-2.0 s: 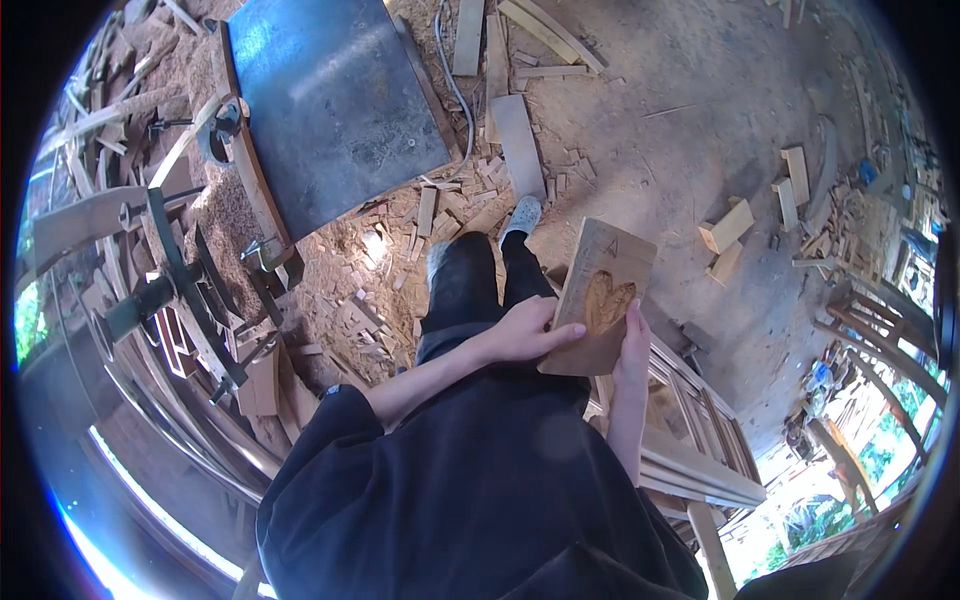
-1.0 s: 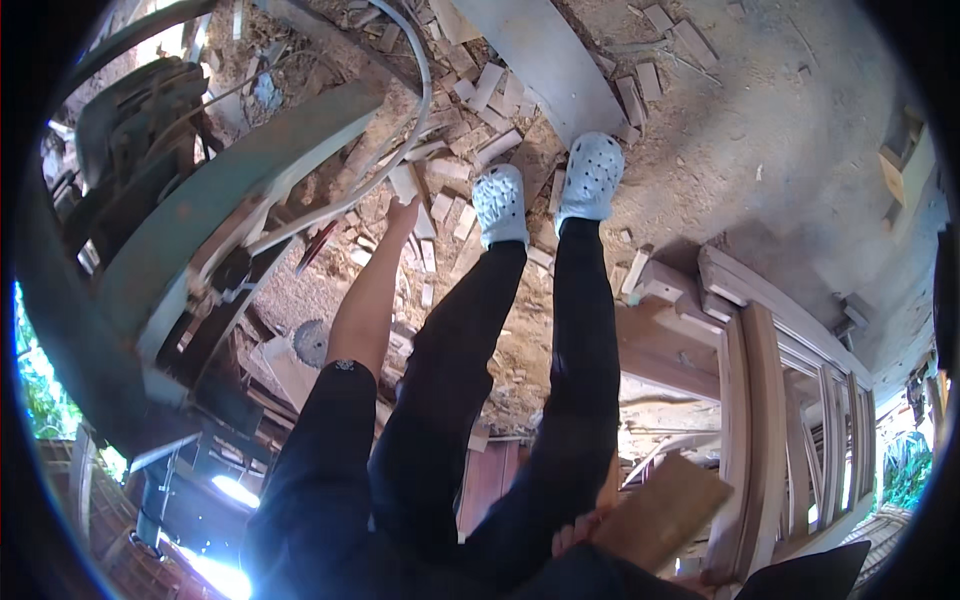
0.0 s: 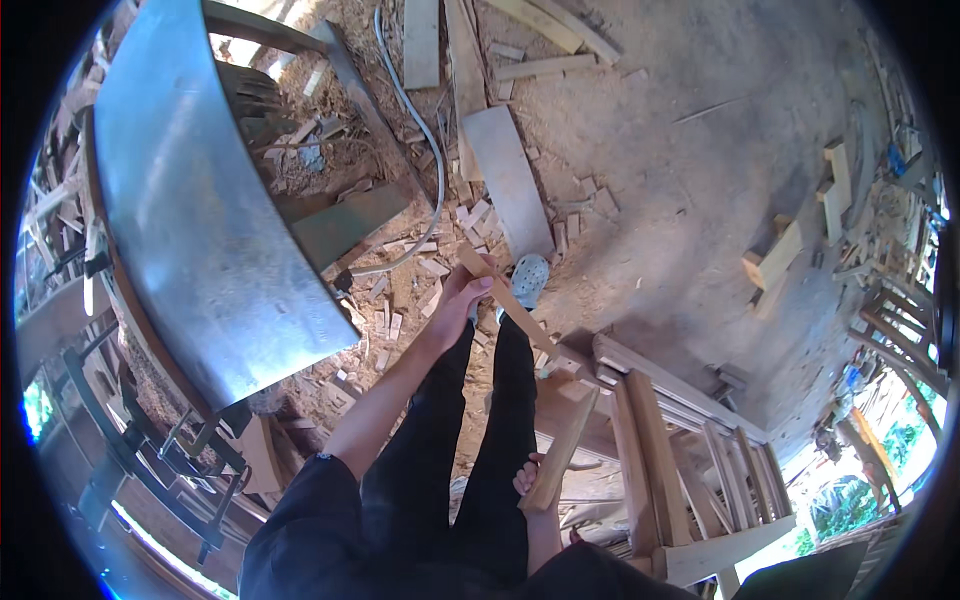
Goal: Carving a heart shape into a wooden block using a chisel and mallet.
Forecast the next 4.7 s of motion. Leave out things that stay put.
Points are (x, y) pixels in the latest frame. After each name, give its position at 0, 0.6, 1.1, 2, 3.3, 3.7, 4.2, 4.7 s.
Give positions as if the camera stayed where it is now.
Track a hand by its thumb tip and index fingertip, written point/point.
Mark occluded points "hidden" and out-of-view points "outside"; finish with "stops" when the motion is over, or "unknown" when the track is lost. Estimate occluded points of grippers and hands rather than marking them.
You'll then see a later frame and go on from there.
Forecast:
wooden board with carved heart: (561, 449) (641, 391) (694, 259) (259, 361) (379, 465) (370, 458) (369, 449) (375, 451)
narrow yellowish wooden strip: (507, 300) (434, 279) (334, 284) (379, 513) (431, 528) (435, 510) (428, 512) (419, 517)
left hand: (492, 281)/(487, 259) (373, 196)/(466, 165) (277, 252)/(317, 201) (390, 512)/(360, 494) (442, 534)/(425, 515) (439, 516)/(436, 496) (429, 517)/(432, 500) (421, 520)/(419, 506)
right hand: (556, 459)/(532, 452) (633, 388)/(583, 379) (689, 270)/(619, 283) (226, 396)/(249, 323) (350, 475)/(370, 450) (346, 471)/(365, 444) (344, 460)/(365, 433) (348, 464)/(370, 434)

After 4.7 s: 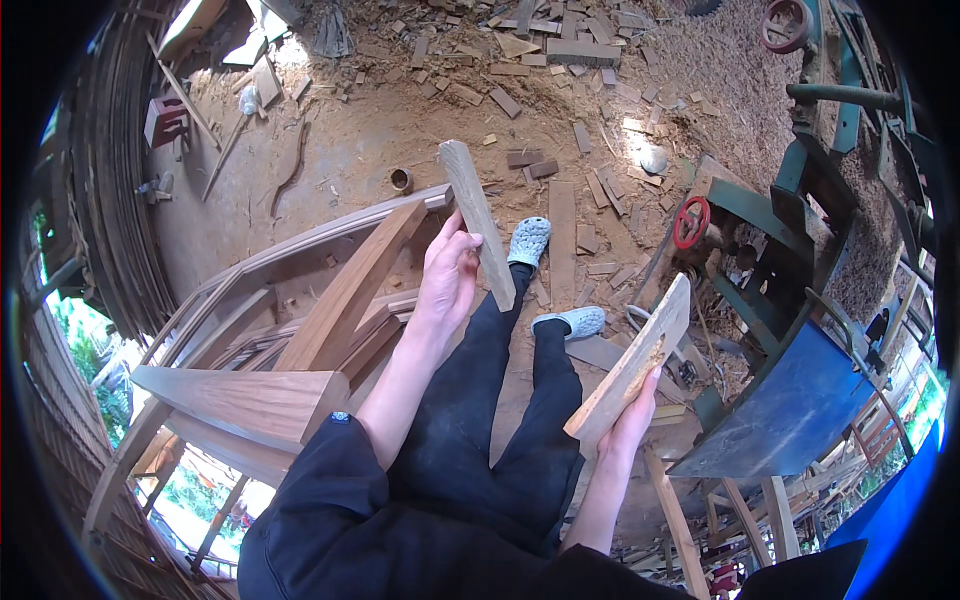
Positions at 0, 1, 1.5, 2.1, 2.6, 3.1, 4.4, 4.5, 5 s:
wooden board with carved heart: (631, 358) (594, 360) (596, 378) (587, 463) (613, 548) (606, 578) (616, 574) (618, 576) (641, 576)
narrow yellowish wooden strip: (477, 225) (465, 221) (498, 243) (580, 433) (565, 544) (576, 562) (662, 561) (664, 565) (673, 563)
left hand: (477, 234)/(478, 205) (460, 227)/(461, 204) (493, 250)/(495, 220) (572, 446)/(587, 417) (556, 555)/(578, 530) (567, 576)/(590, 544) (657, 570)/(676, 549) (661, 573)/(680, 555) (670, 571)/(686, 553)
right hand: (661, 369)/(640, 356) (633, 372)/(612, 358) (630, 390)/(610, 381) (607, 479)/(601, 469) (628, 568)/(625, 554) (613, 593)/(620, 581) (609, 587)/(599, 577) (610, 590)/(602, 579) (634, 591)/(632, 578)

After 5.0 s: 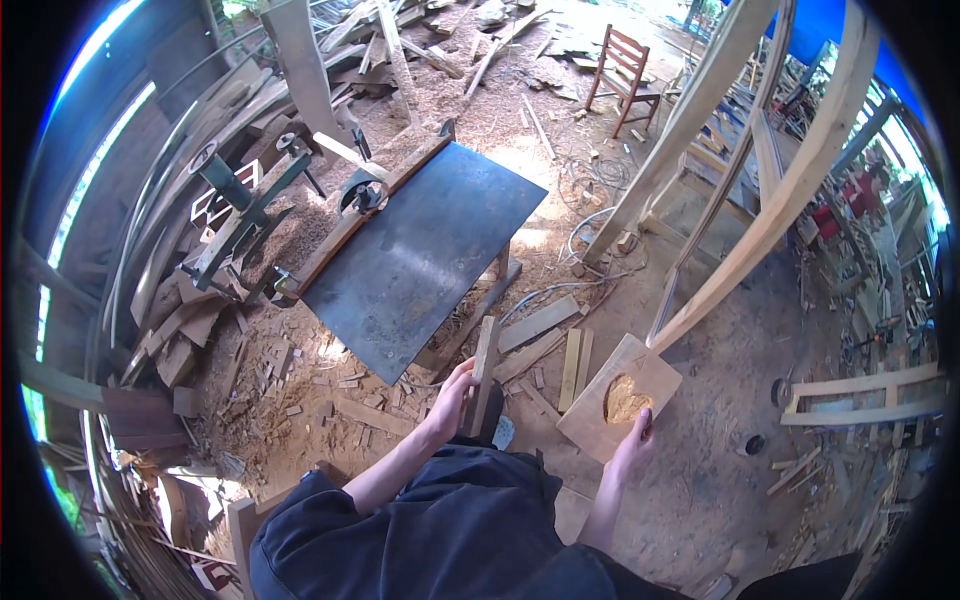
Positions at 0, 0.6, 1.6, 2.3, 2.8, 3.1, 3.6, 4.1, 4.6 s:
wooden board with carved heart: (619, 400) (618, 259) (628, 131) (616, 99) (594, 74) (601, 73) (617, 48) (582, 45) (549, 17)
narrow yellowish wooden strip: (482, 375) (528, 240) (545, 158) (555, 120) (552, 74) (563, 70) (575, 43) (574, 23) (549, 12)
left hand: (476, 380)/(480, 358) (523, 232)/(531, 234) (536, 154)/(550, 158) (546, 115)/(559, 121) (544, 71)/(555, 76) (557, 66)/(566, 74) (575, 37)/(575, 45) (580, 29)/(575, 21) (551, 7)/(549, 5)
right hand: (646, 410)/(641, 411) (644, 255)/(636, 269) (648, 122)/(641, 132) (633, 92)/(628, 101) (610, 69)/(604, 78) (616, 70)/(610, 77) (627, 45)/(627, 51) (590, 38)/(593, 47) (557, 13)/(558, 18)

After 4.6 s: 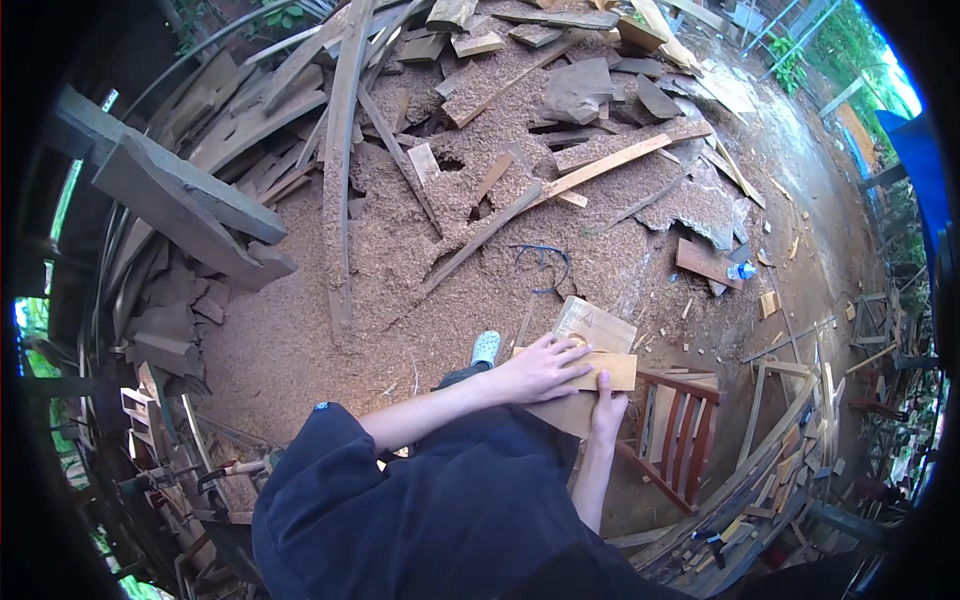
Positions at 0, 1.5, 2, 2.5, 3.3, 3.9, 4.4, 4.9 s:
wooden board with carved heart: (582, 357) hidden hidden (575, 256) (639, 204) (657, 152) (683, 153) (696, 148)
narrow yellowish wooden strip: (578, 369) hidden hidden (569, 266) (636, 204) (654, 155) (678, 161) (693, 169)
thick grayish wooden block: hidden (471, 24) (471, 24) (473, 37) (534, 57) (631, 100) (658, 108) (654, 131)
left hand: (575, 391)/(590, 362) (462, 41)/(438, 38) (468, 34)/(458, 45) (472, 51)/(437, 54) (492, 75)/(526, 93) (600, 141)/(589, 111) (626, 162)/(612, 103) (633, 180)/(615, 117)

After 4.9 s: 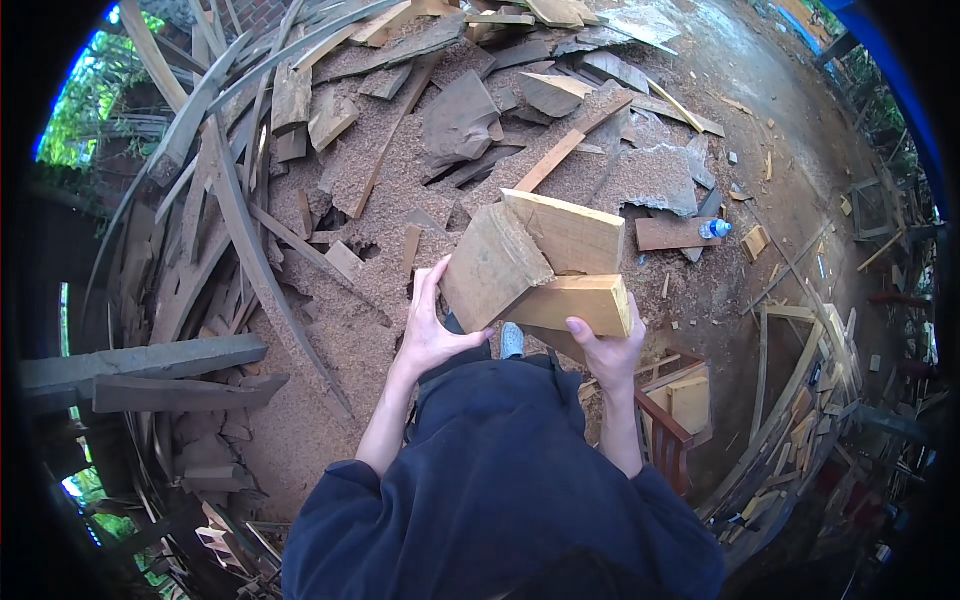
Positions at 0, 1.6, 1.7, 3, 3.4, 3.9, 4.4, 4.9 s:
wooden board with carved heart: (561, 262) (535, 270) (535, 271) (571, 348) (563, 344) (552, 363) (497, 386) (469, 381)
narrow yellowish wooden strip: (558, 304) (536, 309) (535, 308) (566, 361) (559, 357) (549, 374) (493, 399) (465, 392)
thick grayish wooden block: (494, 267) (436, 285) (437, 284) (457, 239) stops
left hand: (490, 332)/(448, 253) (442, 308)/(424, 293) (443, 306)/(419, 290) (445, 248)/(442, 259) (430, 295)/(428, 300) (378, 294)/(357, 289) (421, 308)/(411, 298) (353, 337)/(356, 338)
right hand: (570, 315)/(595, 293) (553, 310)/(572, 295) (552, 309)/(571, 293) (579, 355)/(590, 349) (573, 351)/(583, 345) (559, 367)/(571, 362) (503, 393)/(515, 390) (474, 390)/(486, 385)

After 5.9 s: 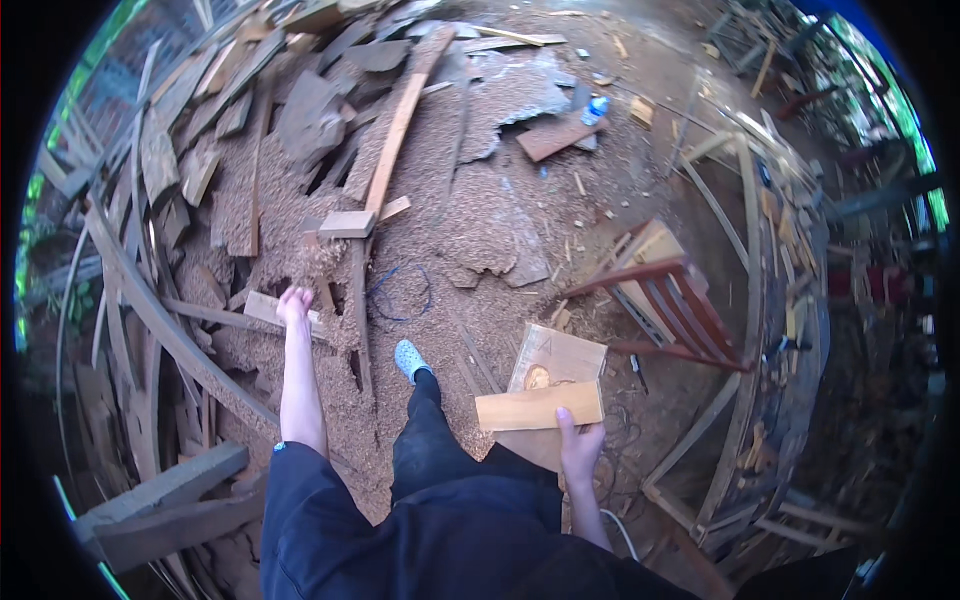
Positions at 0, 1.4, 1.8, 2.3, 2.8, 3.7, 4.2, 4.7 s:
wooden board with carved heart: (549, 390) (752, 416) (764, 448) (773, 444) (795, 434) (813, 418) (810, 402) (803, 339)
narrow yellowish wooden strip: (540, 406) (749, 413) (762, 444) (772, 442) (794, 433) (809, 419) (808, 402) (801, 344)
reddish wooden slat-back chair: (660, 300) (660, 311) (639, 302) (627, 315) (623, 311) (616, 298) (620, 305) (620, 305)
left hand: (299, 282)/(297, 284) (702, 321)/(664, 302) (669, 298)/(650, 281) (660, 307)/(653, 298) (646, 292)/(642, 298) (645, 283)/(642, 286) (677, 263)/(677, 232) (666, 271)/(641, 255)
right hand: (564, 411)/(574, 399) (773, 429)/(760, 431) (779, 459)/(766, 465) (789, 451)/(774, 459) (807, 442)/(797, 448) (820, 433)/(809, 432) (820, 414)/(809, 418) (820, 348)/(812, 365)

